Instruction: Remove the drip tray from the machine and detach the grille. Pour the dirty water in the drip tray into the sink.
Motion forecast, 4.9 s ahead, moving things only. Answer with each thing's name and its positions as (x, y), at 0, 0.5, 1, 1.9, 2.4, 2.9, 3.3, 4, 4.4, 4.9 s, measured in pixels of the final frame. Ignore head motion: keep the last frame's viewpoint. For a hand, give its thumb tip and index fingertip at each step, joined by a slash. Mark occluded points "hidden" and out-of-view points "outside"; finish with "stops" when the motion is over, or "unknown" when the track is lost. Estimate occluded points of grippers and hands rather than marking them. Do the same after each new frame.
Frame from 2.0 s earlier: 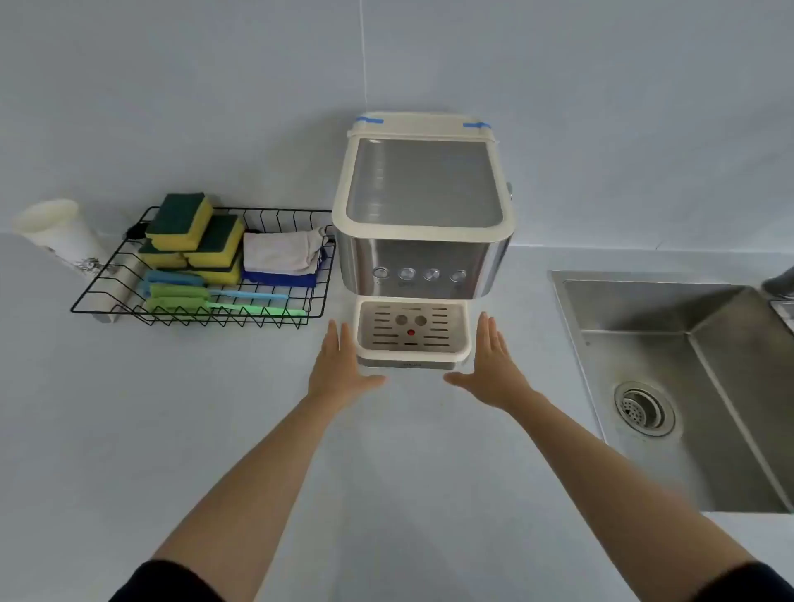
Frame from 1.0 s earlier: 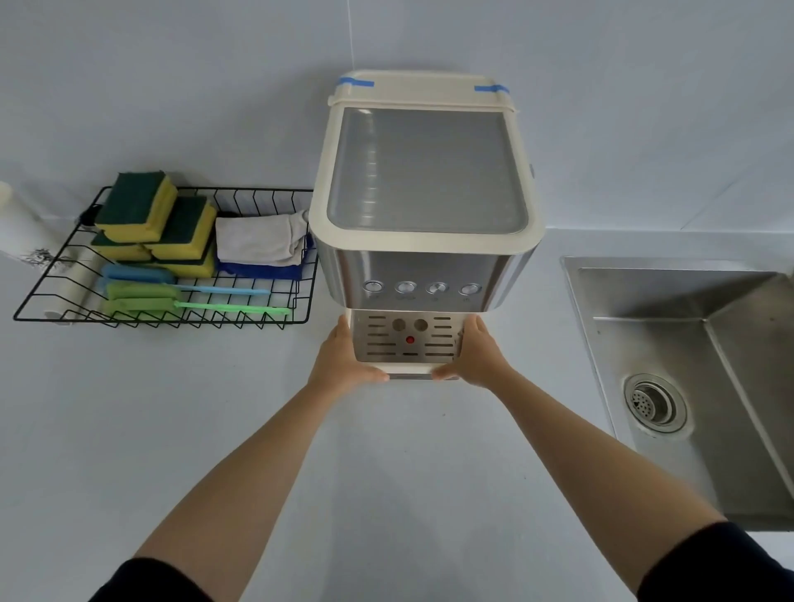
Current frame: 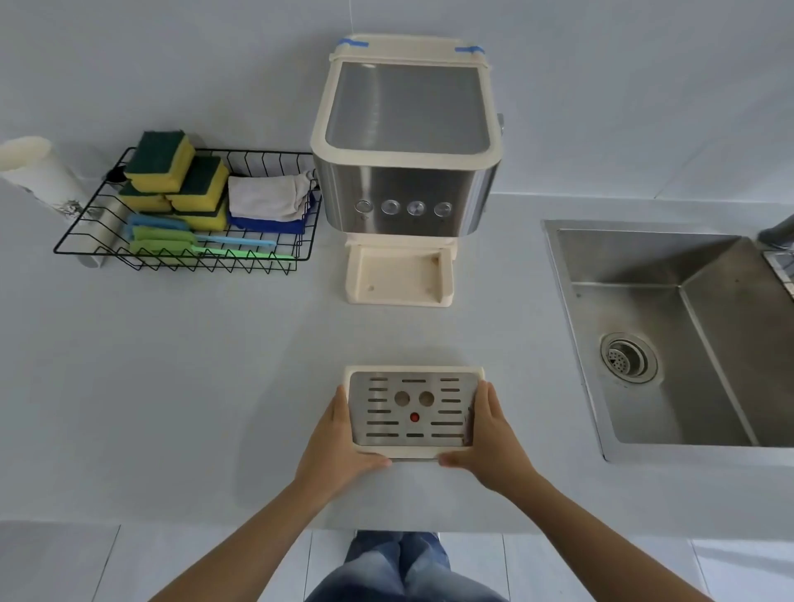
cream plastic drip tray with red float: (413, 412) (413, 425) (414, 430) (414, 430) (414, 430) (414, 430) (414, 430) (414, 430) (412, 423) (426, 397)
slotted metal grille: (413, 408) (412, 424) (412, 423) (423, 416) (499, 339) (506, 344) (501, 348) (510, 349) stops
left hand: (395, 456)/(362, 381) (392, 474)/(344, 385) (408, 468)/(408, 407) (418, 448)/(415, 397) (495, 366)/(497, 312) (501, 365)/(497, 309) (498, 364)/(494, 311) (381, 459)/(334, 368) (386, 499)/(353, 389) (391, 456)/(375, 370)
right hand: (433, 453)/(462, 378) (433, 471)/(470, 379) (427, 465)/(419, 404) (437, 447)/(430, 394) (517, 373)/(511, 331) (524, 369)/(516, 313) (523, 371)/(515, 313) (469, 465)/(489, 367) (442, 486)/(471, 376) (459, 459)/(485, 362)

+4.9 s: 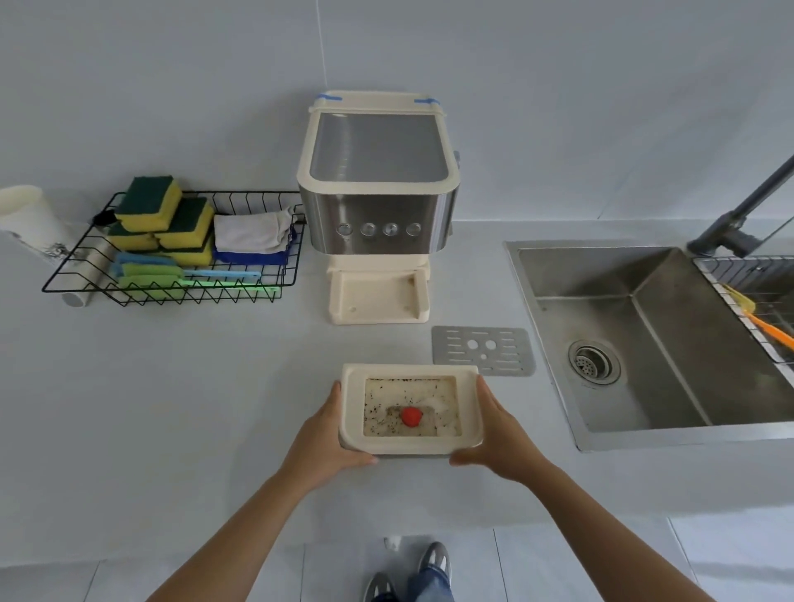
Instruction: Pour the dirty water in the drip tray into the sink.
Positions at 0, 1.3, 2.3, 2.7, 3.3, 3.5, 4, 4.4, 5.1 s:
cream plastic drip tray with red float: (411, 408) (632, 335) (623, 319) (618, 307) (621, 305) (611, 328) (617, 319) (611, 336) (630, 309)
left hand: (381, 462)/(360, 382) (647, 362)/(619, 303) (643, 300)/(622, 273) (649, 266)/(617, 258) (664, 261)/(620, 255) (650, 282)/(597, 274) (663, 269)/(607, 252) (646, 287)/(593, 278) (641, 265)/(589, 268)
right hand: (445, 459)/(461, 367) (705, 367)/(692, 310) (681, 344)/(676, 333) (669, 322)/(677, 332) (674, 316)/(662, 327) (668, 329)/(659, 342) (673, 329)/(658, 343) (667, 338)/(663, 356) (695, 313)/(703, 326)

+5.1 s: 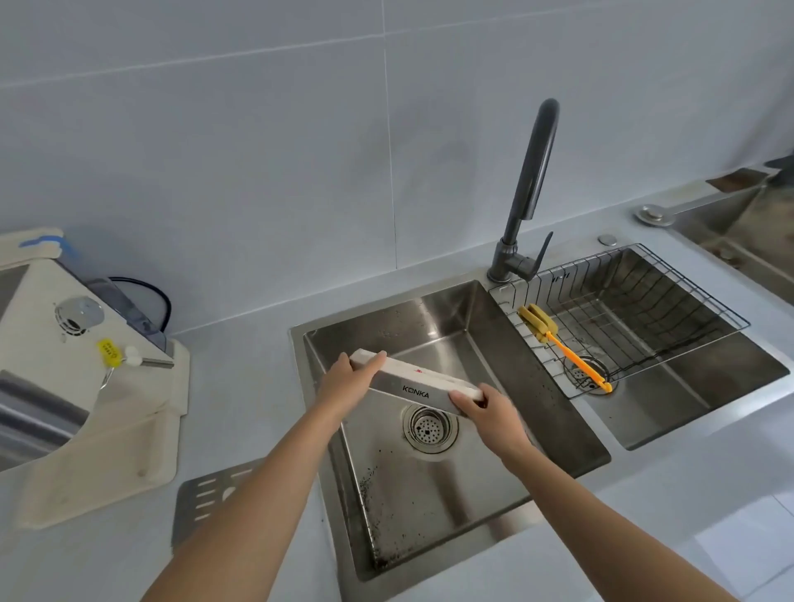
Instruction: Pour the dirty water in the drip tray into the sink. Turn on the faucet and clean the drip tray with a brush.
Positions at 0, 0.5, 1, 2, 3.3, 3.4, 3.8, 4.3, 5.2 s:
cream plastic drip tray with red float: (416, 382) (424, 363) (478, 362) (470, 338) (477, 333) (478, 333) (479, 329) (466, 323) (462, 322)
yellow sponge brush with orange handle: (561, 346) (561, 346) (561, 346) (561, 346) (561, 346) (561, 346) (561, 346) (558, 335) (551, 312)
left hand: (383, 351)/(353, 355) (378, 367)/(373, 370) (438, 376)/(424, 376) (422, 342)/(426, 355) (429, 333)/(434, 344) (430, 333)/(436, 345) (431, 330)/(437, 340) (421, 327)/(419, 338) (416, 323)/(413, 333)
right hand: (451, 390)/(462, 403) (467, 371)/(468, 348) (527, 345)/(516, 343) (536, 240)/(529, 249) unknown

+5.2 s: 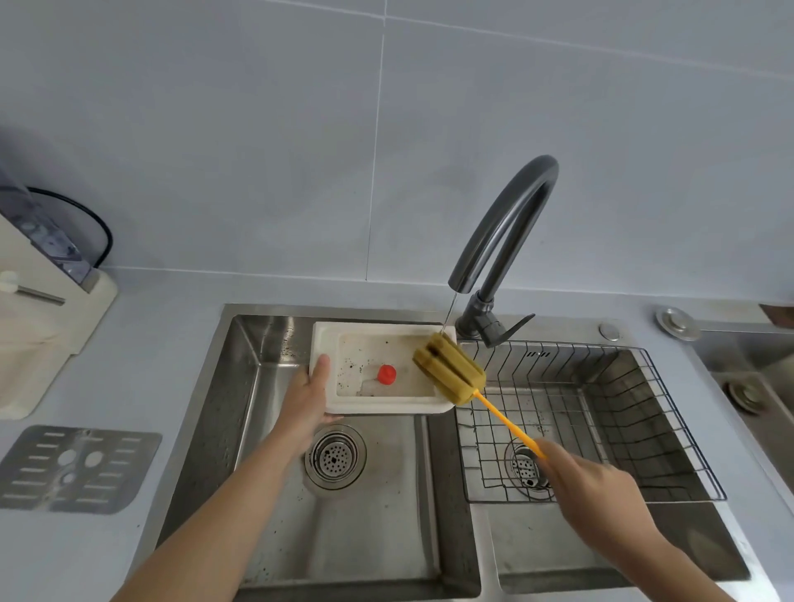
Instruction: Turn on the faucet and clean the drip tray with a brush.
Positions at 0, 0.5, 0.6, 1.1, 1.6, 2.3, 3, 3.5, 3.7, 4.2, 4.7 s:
cream plastic drip tray with red float: (383, 369) (408, 374) (415, 378) (441, 384) (459, 396) (460, 377) (419, 370) (400, 358) (401, 348) (452, 366) (511, 373)
yellow sponge brush with orange handle: (481, 398) (494, 394) (493, 397) (485, 400) (479, 405) (460, 391) (462, 384) (419, 387) (454, 373) (516, 372) (512, 386)
left hand: (326, 353)/(329, 360) (351, 358)/(356, 366) (358, 362)/(362, 368) (386, 367)/(388, 376) (398, 371)/(403, 378) (395, 340)/(403, 350) (369, 335)/(364, 329) (358, 321)/(349, 317) (355, 310)/(348, 312) (412, 307)/(414, 313) (464, 309)/(476, 318)
right hand: (546, 487)/(545, 475) (550, 477)/(549, 465) (553, 453)/(543, 443) (556, 514)/(540, 484) (553, 518)/(548, 492) (518, 429)/(507, 426) (531, 413)/(528, 423) (522, 464)/(502, 438) (525, 415)/(510, 417) (572, 435)/(562, 432) (582, 484)/(566, 457)

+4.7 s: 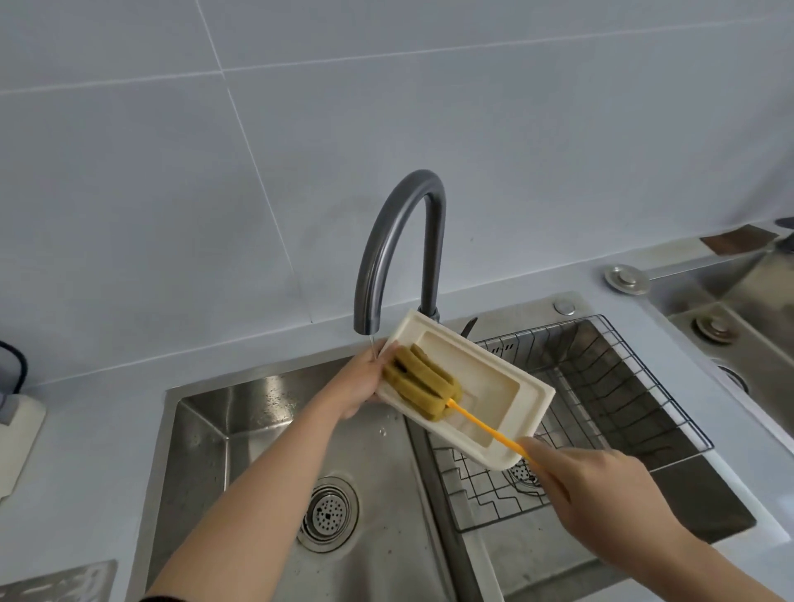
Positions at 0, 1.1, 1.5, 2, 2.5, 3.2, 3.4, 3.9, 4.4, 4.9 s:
cream plastic drip tray with red float: (462, 389) (364, 377) (353, 374) (332, 373) (333, 383) (328, 376) (327, 375) (323, 373) (347, 406) (354, 405)
yellow sponge brush with orange handle: (457, 408) (386, 415) (378, 382) (396, 413) (407, 426) (396, 416) (398, 432) (506, 416) (481, 434) (459, 437)
left hand: (398, 336)/(413, 341) (305, 337)/(306, 335) (287, 340)/(290, 342) (272, 356)/(266, 358) (278, 365)/(269, 365) (273, 364)/(260, 359) (270, 359)/(258, 357) (253, 368)/(265, 378) (280, 401)/(293, 412) (282, 403)/(298, 410)
right hand: (551, 493)/(528, 468) (525, 482)/(482, 449) (465, 405)/(467, 417) (476, 432)/(461, 425) (486, 423)/(469, 419) (484, 416)/(459, 403) (488, 428)/(479, 439) (583, 460)/(583, 478) (517, 465)/(516, 488) (487, 480)/(489, 470)

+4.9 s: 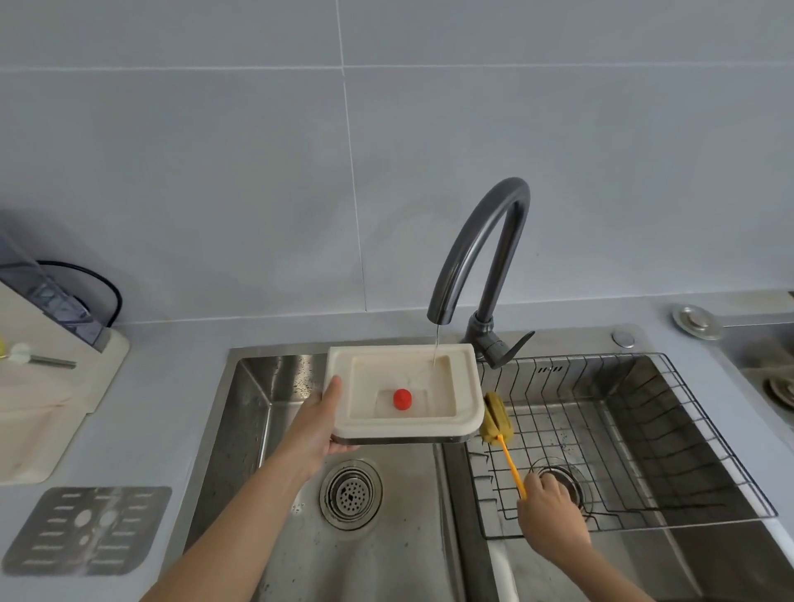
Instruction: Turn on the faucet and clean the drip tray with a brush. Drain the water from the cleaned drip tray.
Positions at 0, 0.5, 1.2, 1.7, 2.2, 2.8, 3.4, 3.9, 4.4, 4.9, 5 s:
cream plastic drip tray with red float: (403, 393) (405, 394) (402, 405) (405, 409) (398, 408) (356, 437) (344, 460) (352, 448) (355, 411) (353, 426) (355, 455)
yellow sponge brush with orange handle: (502, 444) (502, 461) stops
left hand: (340, 377)/(350, 388) (344, 378)/(355, 392) (341, 388)/(353, 405) (342, 393)/(352, 408) (334, 393)/(347, 409) (321, 449)/(309, 406) (310, 445)/(303, 442) (334, 399)/(308, 409) (327, 373)/(305, 389) (307, 401)/(303, 411) (317, 440)/(315, 461)
right hand: (520, 495)/(522, 486) (525, 362)/(526, 357) (533, 303)/(526, 335) (530, 286)/(523, 323) (460, 357)/(481, 333) (414, 443)/(409, 413) (375, 468)/(387, 482) (395, 435)/(394, 467) (400, 390)/(403, 427) (397, 408)/(406, 443) (396, 437)/(409, 471)

